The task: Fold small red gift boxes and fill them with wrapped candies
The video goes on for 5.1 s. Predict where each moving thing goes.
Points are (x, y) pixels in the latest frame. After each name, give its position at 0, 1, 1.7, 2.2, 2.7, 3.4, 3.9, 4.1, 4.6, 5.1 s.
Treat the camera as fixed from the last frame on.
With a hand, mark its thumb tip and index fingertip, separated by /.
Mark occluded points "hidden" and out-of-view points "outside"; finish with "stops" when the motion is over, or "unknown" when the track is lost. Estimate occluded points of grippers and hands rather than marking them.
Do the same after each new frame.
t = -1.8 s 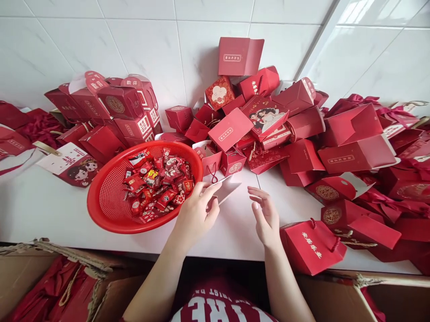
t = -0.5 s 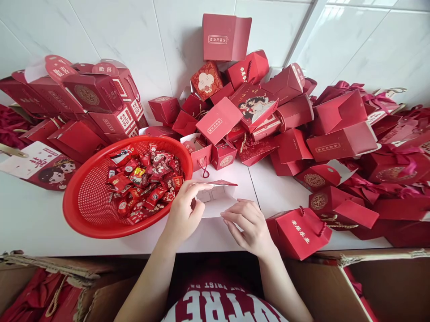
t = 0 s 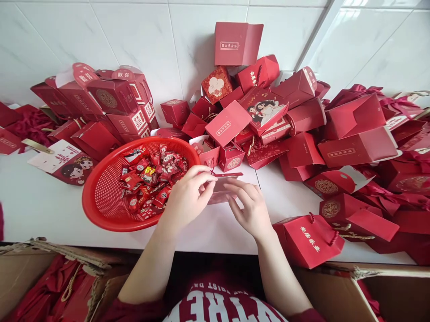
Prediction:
red floral-patterned gift box: (223, 188) (215, 183) (215, 184) (214, 182) (217, 181) (226, 182) (224, 178) (216, 177) stops
pale red wrapped candy: hidden hidden hidden (187, 156) (213, 161) hidden hidden hidden hidden hidden
left hand: (211, 183)/(217, 181) (179, 165)/(165, 146) (170, 175)/(163, 171) (185, 148)/(183, 150) (218, 163)/(217, 163) (220, 181)/(227, 168) (217, 184)/(229, 168) (211, 180)/(225, 166) (170, 154)/(171, 155) (182, 190)/(184, 179)
right hand: (230, 196)/(224, 186) (223, 185)/(221, 168) (220, 186)/(219, 170) (228, 183)/(226, 163) (227, 182)/(230, 161) (218, 214)/(208, 209) (230, 184)/(219, 170) (221, 183)/(217, 174) (222, 187)/(217, 174) (221, 187)/(217, 173)

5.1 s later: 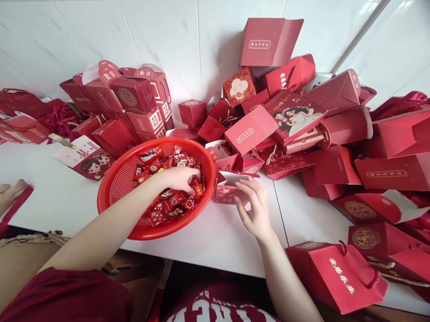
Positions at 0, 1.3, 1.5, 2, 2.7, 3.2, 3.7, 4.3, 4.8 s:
left hand: (196, 196)/(198, 183) (232, 178)/(234, 176) (233, 176)/(230, 176) (221, 174)/(227, 172) (191, 191)/(196, 194) (187, 197)/(197, 189) (175, 173)/(176, 172) (197, 193)/(193, 190) (190, 176)/(183, 176)
right hand: (238, 198)/(237, 184) (239, 198)/(239, 185) (242, 199)/(244, 191) (243, 198)/(242, 190) stops

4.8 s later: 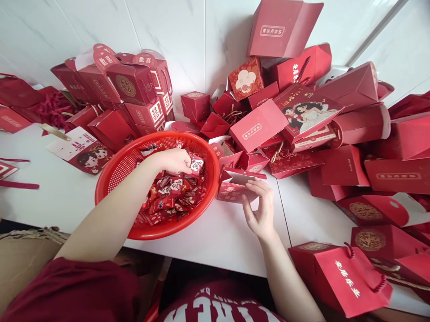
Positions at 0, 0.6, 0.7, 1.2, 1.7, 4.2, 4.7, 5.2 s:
red floral-patterned gift box: (237, 186) (237, 186) (237, 186) (236, 187) (236, 188) (245, 195) stops
white and red wrapped candy: (196, 165) (196, 176) (197, 175) (203, 171) (211, 166) hidden hidden hidden
left hand: (192, 172)/(184, 172) (195, 170)/(199, 162) (201, 177)/(204, 169) (196, 190)/(194, 185) (211, 172)/(214, 170) (359, 312)/outside outside outside

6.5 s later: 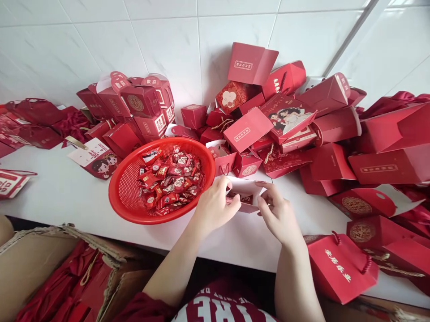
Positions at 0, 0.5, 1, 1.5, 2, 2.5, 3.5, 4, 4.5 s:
red floral-patterned gift box: (245, 195) (241, 198) (252, 190) (247, 187) (245, 192) (251, 198) (172, 102) (146, 127) (133, 139)
left hand: (233, 197)/(232, 191) (235, 209)/(229, 201) (238, 195)/(245, 181) (245, 181)/(242, 175) (245, 184)/(240, 180) (250, 188)/(245, 191) (160, 66)/(148, 68) unknown
right hand: (259, 198)/(255, 185) (264, 210)/(256, 191) (269, 200)/(265, 185) (260, 186)/(258, 178) (254, 188)/(251, 185) (259, 190)/(264, 182) (247, 202)/(247, 199) (253, 200)/(249, 198) (248, 199)/(243, 198)

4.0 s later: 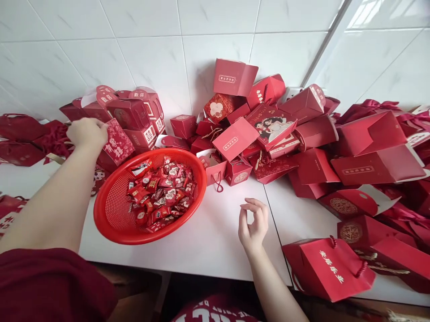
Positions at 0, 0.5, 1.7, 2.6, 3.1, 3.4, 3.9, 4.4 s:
red floral-patterned gift box: (134, 143) (123, 153) stops
red gift box with cord handles and gold lettering: (328, 267) (328, 267) (259, 233) (241, 212) (240, 215) (241, 208) (241, 203) (239, 202)
right hand: (246, 210)/(242, 209) (241, 209)/(236, 209) (251, 216)/(251, 202) (257, 227)/(263, 211) (247, 241)/(241, 222) (262, 218)/(256, 213) (263, 205)/(262, 199) (255, 198)/(258, 206)

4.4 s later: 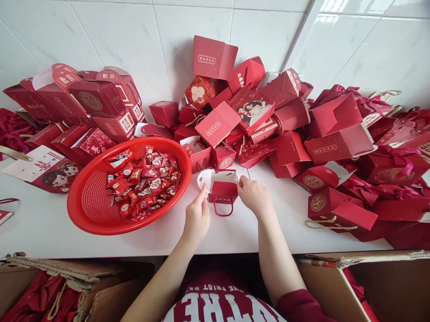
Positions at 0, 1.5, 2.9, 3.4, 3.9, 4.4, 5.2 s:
red gift box with cord handles and gold lettering: (222, 187) (221, 196) (222, 191) (220, 186) (220, 186) (220, 186) (223, 190)
red wrapped candy with printed label: hidden hidden hidden hidden hidden (148, 190) (220, 185)
left hand: (206, 198)/(206, 184) (207, 196)/(205, 208) (222, 209)/(220, 175) (166, 183)/(168, 175) (155, 210)/(150, 195) (152, 194)/(151, 184) (220, 182)/(228, 171)
right hand: (238, 182)/(240, 189) (238, 197)/(240, 205) (225, 209)/(225, 192) (235, 202)/(237, 190) (241, 198)/(242, 191) (230, 205)/(231, 189) (231, 204)/(226, 197)

